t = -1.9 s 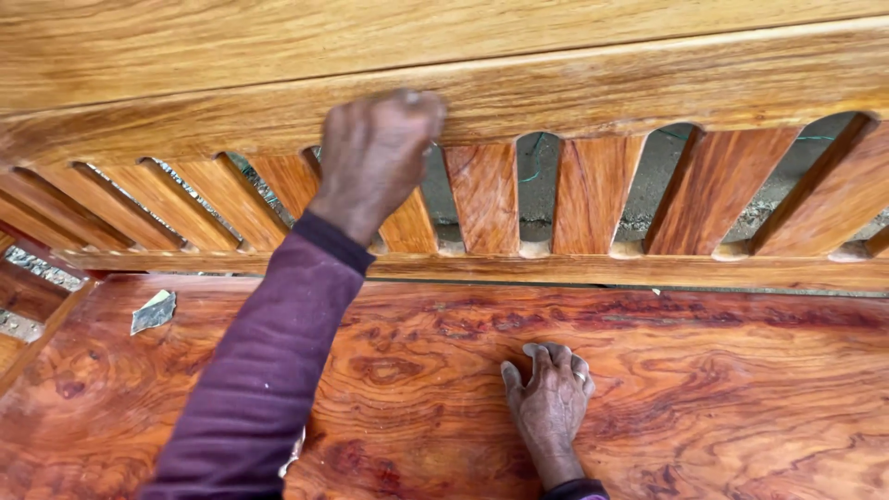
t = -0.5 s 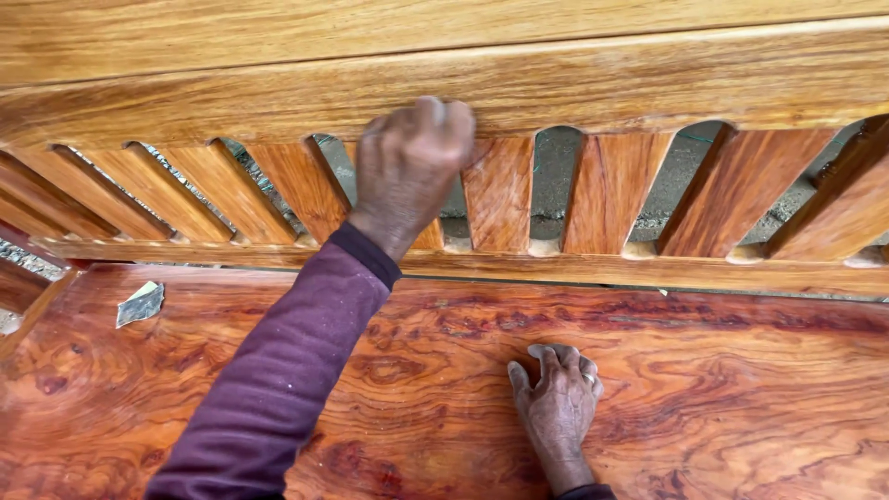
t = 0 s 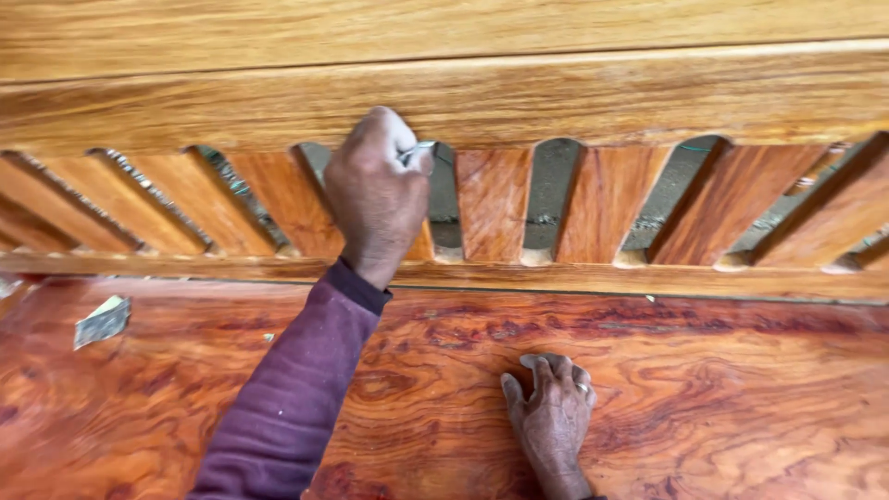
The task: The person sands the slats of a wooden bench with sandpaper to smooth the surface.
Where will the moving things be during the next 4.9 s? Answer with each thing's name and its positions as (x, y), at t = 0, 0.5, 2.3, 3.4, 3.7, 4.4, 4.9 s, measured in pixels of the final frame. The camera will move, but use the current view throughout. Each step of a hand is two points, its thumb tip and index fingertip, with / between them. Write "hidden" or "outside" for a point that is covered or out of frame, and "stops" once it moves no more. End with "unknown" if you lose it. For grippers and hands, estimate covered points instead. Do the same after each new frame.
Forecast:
folded grey sandpaper: (417, 150) hidden hidden hidden hidden (697, 163) hidden
left hand: (428, 144)/(409, 143) (442, 135)/(428, 153) unknown
right hand: (504, 378)/(528, 358) (506, 380)/(524, 361) (582, 450)/(563, 446) outside (667, 416)/(682, 424) (637, 395)/(636, 396) (626, 398)/(629, 396)

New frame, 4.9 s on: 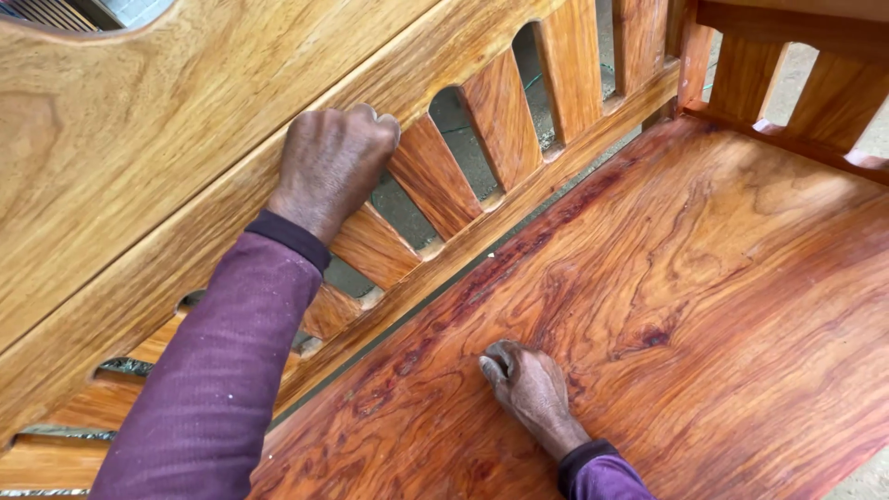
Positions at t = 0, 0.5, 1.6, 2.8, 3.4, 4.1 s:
folded grey sandpaper: hidden hidden hidden (379, 169) (384, 180) (363, 183)
left hand: (370, 133)/(369, 143) (355, 144)/(355, 149) (368, 130)/(375, 137) (364, 170)/(351, 174) (353, 152)/(360, 150) (332, 138)/(339, 151)

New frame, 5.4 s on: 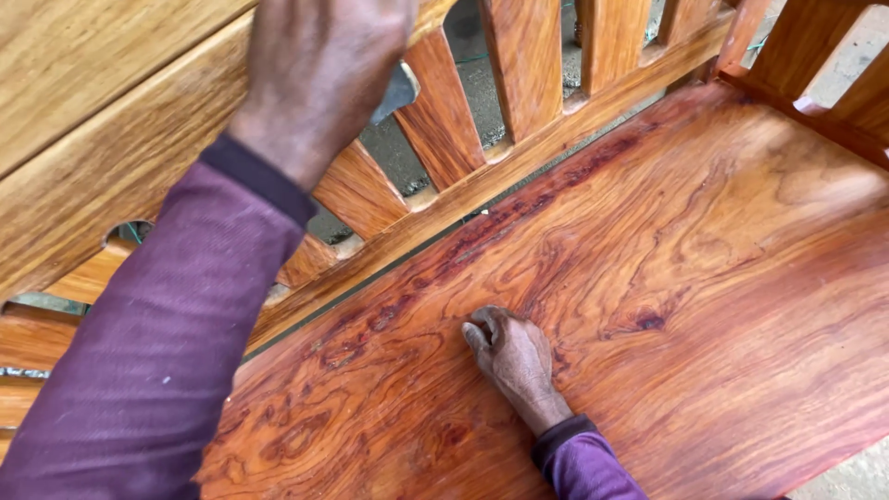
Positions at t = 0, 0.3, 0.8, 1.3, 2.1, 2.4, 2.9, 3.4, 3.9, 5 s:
folded grey sandpaper: hidden hidden hidden (361, 136) (367, 117) (373, 116) (375, 109) hidden hidden (361, 140)

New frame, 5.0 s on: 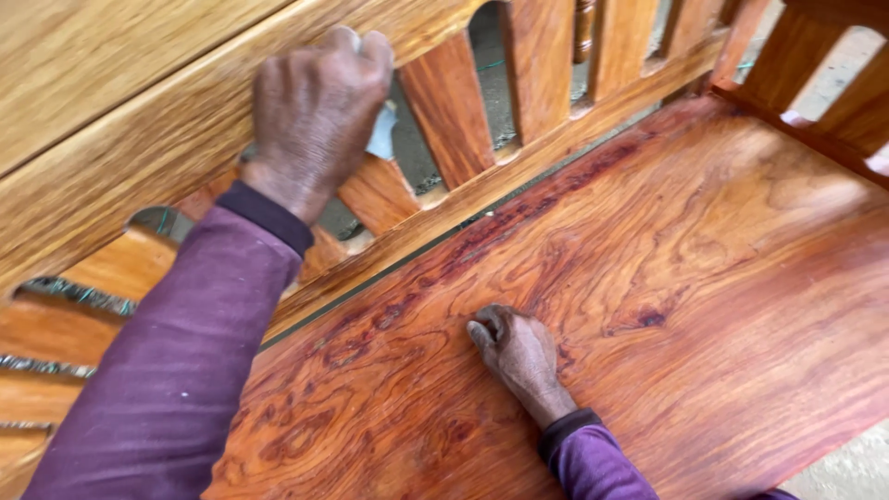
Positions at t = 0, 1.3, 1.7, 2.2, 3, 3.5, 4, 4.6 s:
folded grey sandpaper: (382, 129) (391, 127) (392, 121) (390, 113) (396, 127) (391, 110) (231, 227) hidden
left hand: (358, 55)/(355, 65) (368, 50)/(359, 85) (356, 50)/(359, 80) (355, 76)/(347, 91) (392, 45)/(378, 72) (362, 54)/(358, 73) (223, 206)/(181, 221) (266, 122)/(256, 157)

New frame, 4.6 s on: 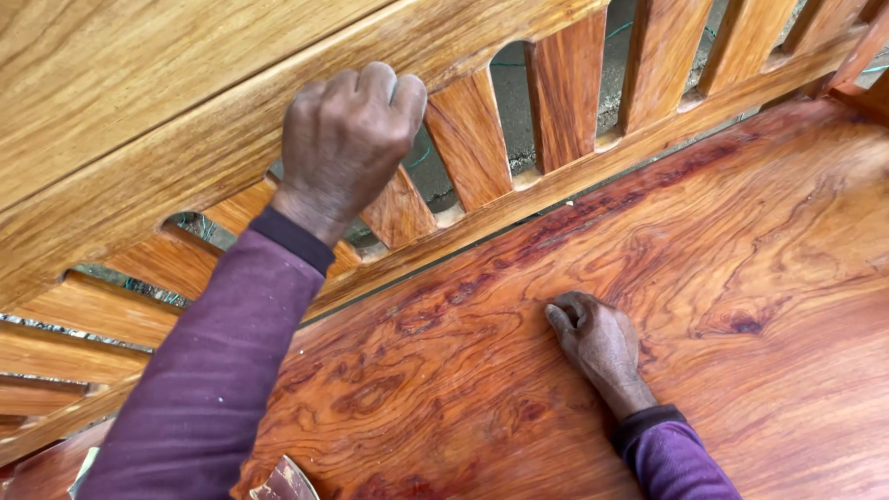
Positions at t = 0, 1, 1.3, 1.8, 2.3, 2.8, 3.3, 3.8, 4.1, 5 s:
left hand: (404, 74)/(388, 108) (415, 69)/(409, 93) (413, 60)/(412, 77) (408, 64)/(408, 85) (405, 64)/(403, 84) (399, 77)/(394, 99) (400, 68)/(399, 95) (435, 57)/(430, 80) (388, 99)/(377, 96) (389, 103)/(386, 117)

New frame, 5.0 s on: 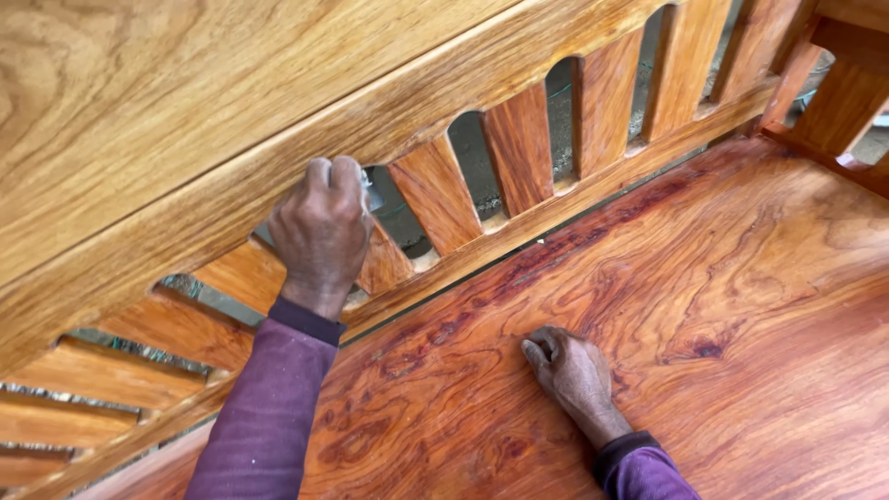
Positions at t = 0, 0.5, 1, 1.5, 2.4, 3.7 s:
folded grey sandpaper: (368, 189) (377, 175) (372, 176) (372, 195) (179, 275) (270, 246)
left hand: (349, 169)/(347, 182) (356, 158)/(353, 172) (355, 158)/(349, 167) (354, 167)/(340, 169) (167, 266)/(148, 288) (238, 236)/(239, 256)
right hand: (525, 344)/(533, 339) (526, 343)/(535, 340) (528, 343)/(536, 339) (537, 352)/(542, 346) (516, 359)/(522, 352) (444, 366)/(456, 362)

